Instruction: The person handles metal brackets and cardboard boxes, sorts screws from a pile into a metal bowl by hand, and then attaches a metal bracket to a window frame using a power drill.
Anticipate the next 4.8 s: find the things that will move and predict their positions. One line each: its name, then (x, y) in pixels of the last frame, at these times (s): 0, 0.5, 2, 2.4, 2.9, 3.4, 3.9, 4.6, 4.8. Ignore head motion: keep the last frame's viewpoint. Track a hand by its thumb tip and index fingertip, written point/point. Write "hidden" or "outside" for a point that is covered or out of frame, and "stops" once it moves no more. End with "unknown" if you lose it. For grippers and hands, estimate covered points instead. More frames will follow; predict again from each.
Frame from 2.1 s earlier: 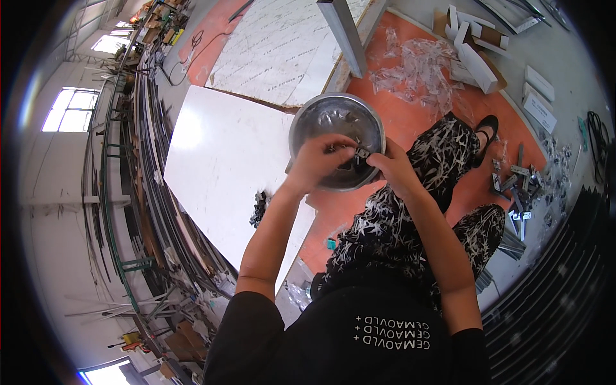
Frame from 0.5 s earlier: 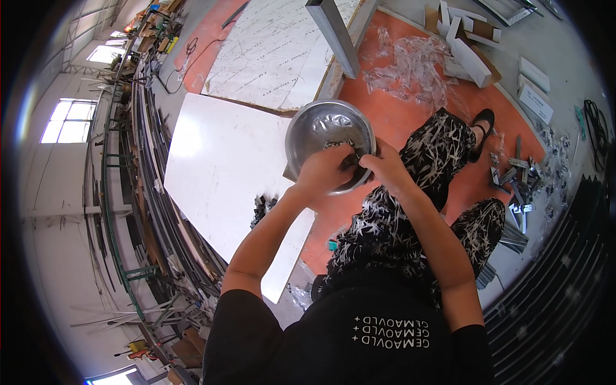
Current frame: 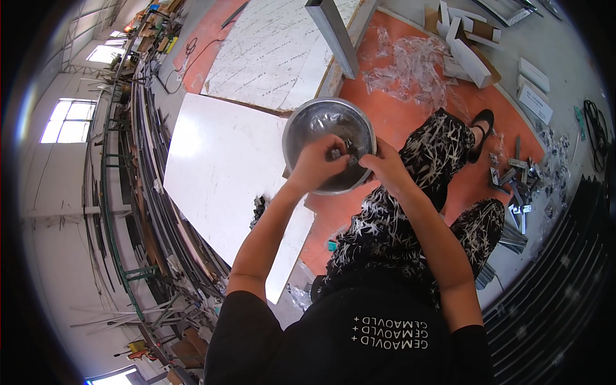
round steel bowl: (329, 145) (330, 146) (330, 144) (329, 146) (328, 148) (331, 142) (334, 131) (503, 202) (517, 315)
handful of small black metal clips: (335, 153) (344, 157) (261, 208) hidden hidden hidden hidden hidden hidden
small black metal clip: hidden hidden (334, 169) (337, 168) (302, 187) (279, 200) (263, 209) hidden hidden
left hand: (347, 159)/(343, 151) (354, 168)/(347, 153) (257, 207)/(251, 207) (339, 171)/(329, 162) (324, 179)/(323, 171) (300, 176)/(305, 163) (266, 216)/(263, 207) (327, 141)/(327, 120) (430, 143)/(441, 121)
right hand: (363, 160)/(358, 143) (362, 161)/(356, 146) (367, 158)/(360, 139) (363, 160)/(357, 140) (359, 163)/(353, 140) (364, 158)/(357, 142) (368, 150)/(364, 134) (496, 248)/(504, 226) (490, 330)/(497, 322)

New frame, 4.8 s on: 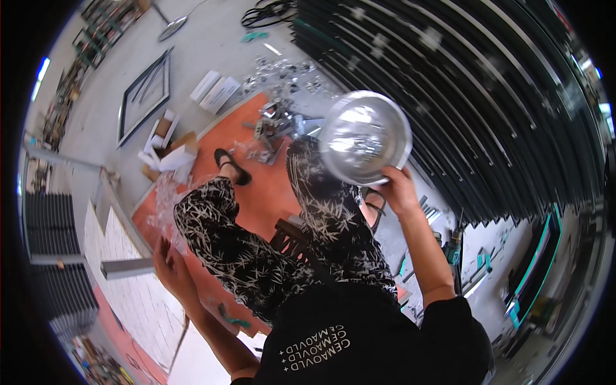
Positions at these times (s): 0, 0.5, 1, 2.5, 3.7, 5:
round steel bowl: (366, 138) (393, 204) (394, 180) stops
left hand: (172, 252)/(160, 239) (293, 161)/(293, 143) (298, 166)/(294, 161) (300, 195)/(299, 194) (301, 196)/(301, 196) (289, 187)/(290, 189)
right hand: (382, 172)/(378, 161) (389, 222)/(390, 220) (390, 206)/(391, 206) (402, 200)/(401, 199) (464, 209)/(462, 209) (463, 223)/(462, 223)

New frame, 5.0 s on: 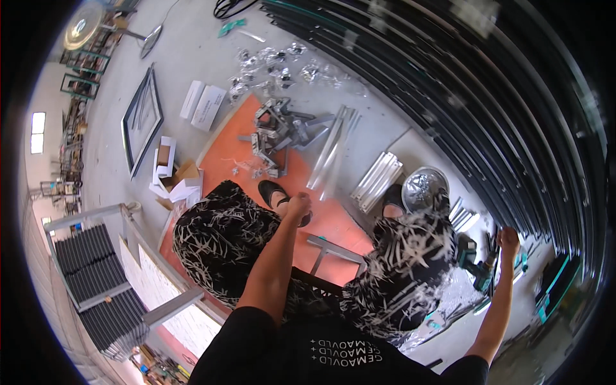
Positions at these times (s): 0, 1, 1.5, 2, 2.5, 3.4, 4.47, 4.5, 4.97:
grey metal bracket with arm: hidden (335, 164) (372, 268) (316, 159) (295, 138) outside outside outside outside
dark window frame with green tape: hidden hidden outside outside outside (368, 57) (305, 58) (304, 61) (300, 75)
left hand: (316, 198)/(317, 199) (322, 169)/(322, 156) (340, 310)/(342, 228) (286, 167)/(302, 162) (293, 141)/(292, 142) outside outside outside (197, 1)/outside
right hand: (507, 236)/(506, 234) (444, 273)/(447, 268) (423, 288)/(427, 246) (333, 166)/(340, 146) (328, 165)/(332, 154) unknown

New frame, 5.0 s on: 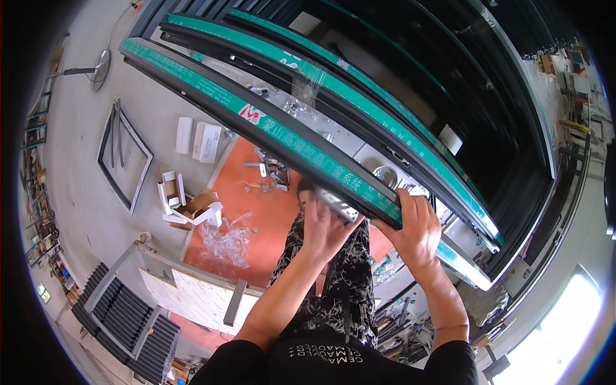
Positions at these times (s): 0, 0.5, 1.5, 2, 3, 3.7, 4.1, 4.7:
grey metal bracket with arm: (337, 204) (349, 197) (374, 181) (382, 180) (385, 176) (385, 177) (374, 172) (314, 147)
dark window frame with green tape: (313, 157) (315, 160) (305, 202) (307, 190) (316, 164) (321, 175) (333, 206) (291, 231)
left hand: (314, 191)/(340, 185) (336, 181)/(362, 180) (329, 208)/(360, 203) (337, 201)/(367, 202) (337, 195)/(367, 196) (333, 193)/(367, 193) (335, 199)/(357, 191) (279, 188)/(300, 170)
right hand: (377, 222)/(402, 192) (380, 222)/(399, 196) (377, 246)/(393, 220) (379, 244)/(394, 215) (403, 249)/(424, 224) (404, 247)/(431, 224) (392, 282)/(399, 279) (402, 232)/(410, 230)

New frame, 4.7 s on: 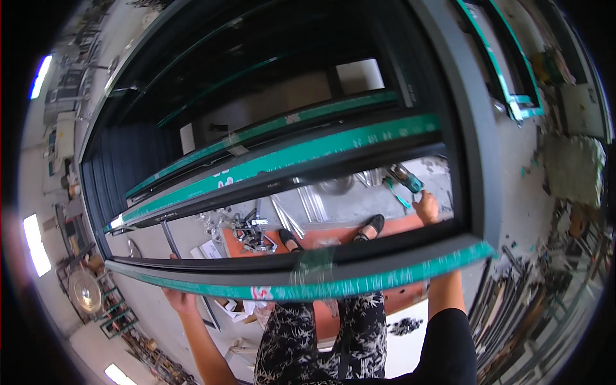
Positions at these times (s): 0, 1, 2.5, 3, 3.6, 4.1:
teal cordless drill: (406, 179) (433, 311) (169, 196) (98, 311) (230, 371) (222, 334)
grey metal bracket with arm: (170, 239) (186, 229) (179, 234) (175, 233) (170, 233) (168, 235)
dark window frame with green tape: (303, 281) (280, 255) (218, 260) (194, 260) (181, 255) (179, 255)
left hand: (162, 275)/(168, 258) (176, 267)/(185, 251) (174, 272)/(179, 253) (175, 271)/(180, 248) stops
right hand: (415, 206)/(424, 194) (436, 323)/(453, 313) (333, 354)/(288, 109) (172, 313)/(158, 124) (282, 374)/(272, 368) (265, 337)/(254, 331)

